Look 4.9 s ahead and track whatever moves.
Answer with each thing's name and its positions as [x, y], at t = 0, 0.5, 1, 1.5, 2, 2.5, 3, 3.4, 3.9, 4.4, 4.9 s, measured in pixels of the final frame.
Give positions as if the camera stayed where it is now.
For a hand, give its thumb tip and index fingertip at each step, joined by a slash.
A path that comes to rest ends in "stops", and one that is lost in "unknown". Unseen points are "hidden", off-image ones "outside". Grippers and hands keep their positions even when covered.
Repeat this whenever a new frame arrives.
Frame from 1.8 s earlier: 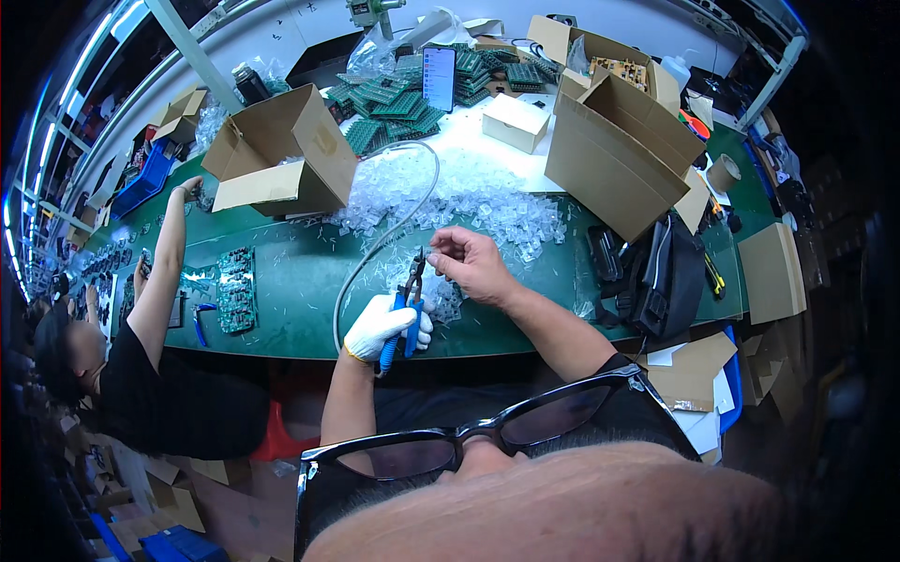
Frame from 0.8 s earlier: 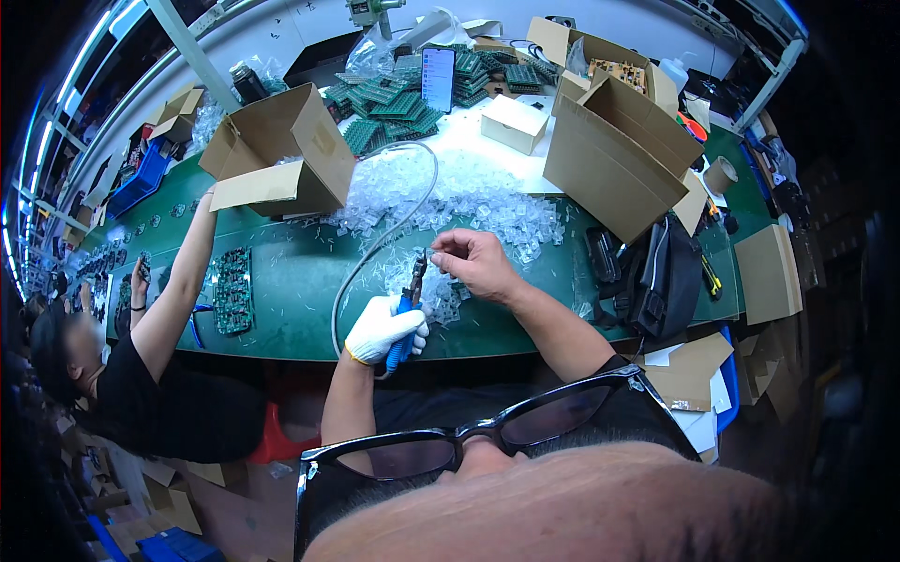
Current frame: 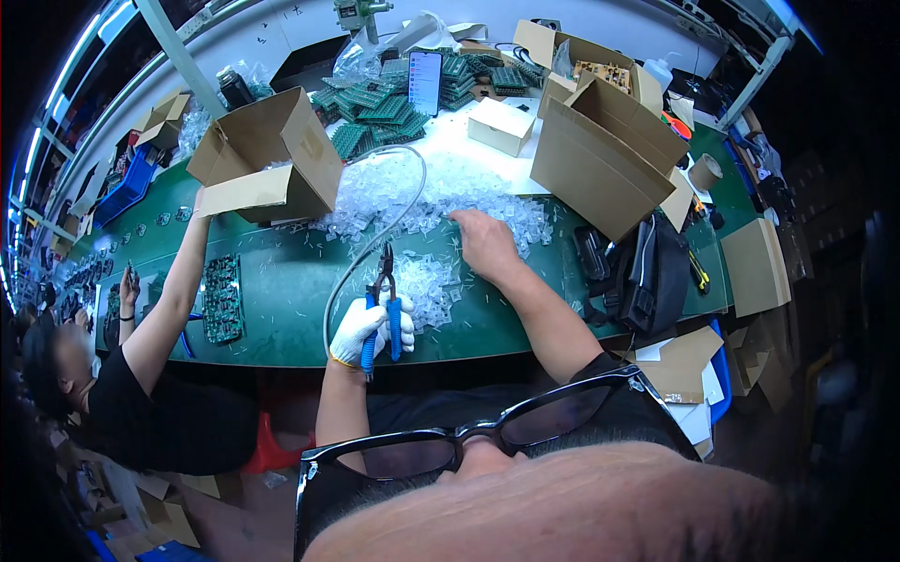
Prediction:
blue-handled cutting pliers: [382, 296] [387, 299] [396, 300] [400, 301] [398, 302] [382, 294] [383, 294] [393, 299] stops
small clear plastic piece: hidden [449, 217] [427, 247] [414, 255] [415, 256] hidden hidden hidden hidden hidden hidden
small clear plastic piece: hidden hidden hidden hidden hidden hidden hidden [440, 234] [420, 254] [427, 250] [418, 254]
left hand: [381, 310]/[408, 304] [385, 314]/[410, 307] [401, 315]/[417, 309] [404, 316]/[418, 311] [411, 317]/[414, 316] [381, 311]/[408, 304] [381, 313]/[409, 305] [396, 315]/[414, 307] [406, 317]/[420, 311] stops
right hand: [461, 229]/[452, 218] [451, 223]/[447, 210] [432, 244]/[420, 238] [420, 260]/[417, 250] [421, 260]/[419, 254] [431, 258]/[432, 248] [479, 223]/[474, 208] [441, 233]/[436, 230] [423, 252]/[423, 251] [428, 244]/[422, 240] [426, 251]/[426, 246]

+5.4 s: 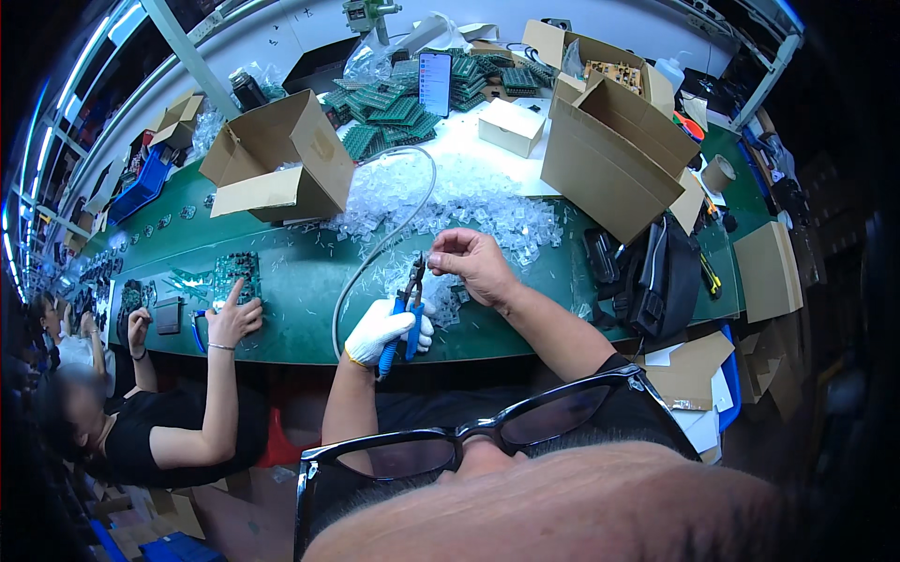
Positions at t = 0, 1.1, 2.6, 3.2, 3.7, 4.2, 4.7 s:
blue-handled cutting pliers: [409, 301] [391, 293] [414, 309] [395, 294] [396, 295] stops
small clear plastic piece: hidden [466, 228] [433, 264] [429, 287] hidden hidden hidden
left hand: [412, 317]/[427, 311] [387, 309]/[418, 304] [425, 323]/[430, 317] [391, 311]/[416, 305] stops
right hand: [433, 257]/[433, 247] [463, 238]/[465, 224] [440, 260]/[441, 244] [432, 292]/[431, 280] [481, 221]/[484, 210] [452, 245]/[445, 223] [443, 243]/[443, 239]

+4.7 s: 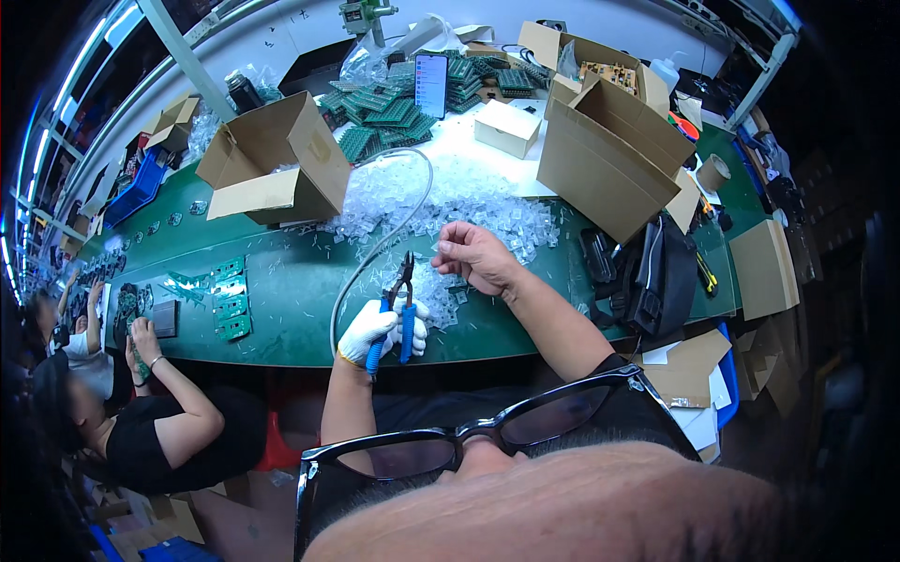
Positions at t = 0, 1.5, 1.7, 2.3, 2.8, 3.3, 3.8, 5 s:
left hand: [394, 316]/[422, 310] [386, 313]/[417, 306] [386, 313]/[417, 306] [395, 315]/[423, 308] [409, 319]/[426, 312] [415, 322]/[426, 315] [420, 322]/[424, 319] [386, 312]/[416, 304]
right hand: [440, 244]/[440, 240] [466, 229]/[465, 217] [485, 222]/[479, 206] [438, 247]/[438, 243] [428, 257]/[429, 253] [430, 258]/[432, 255] [430, 263]/[432, 261] [465, 224]/[451, 213]

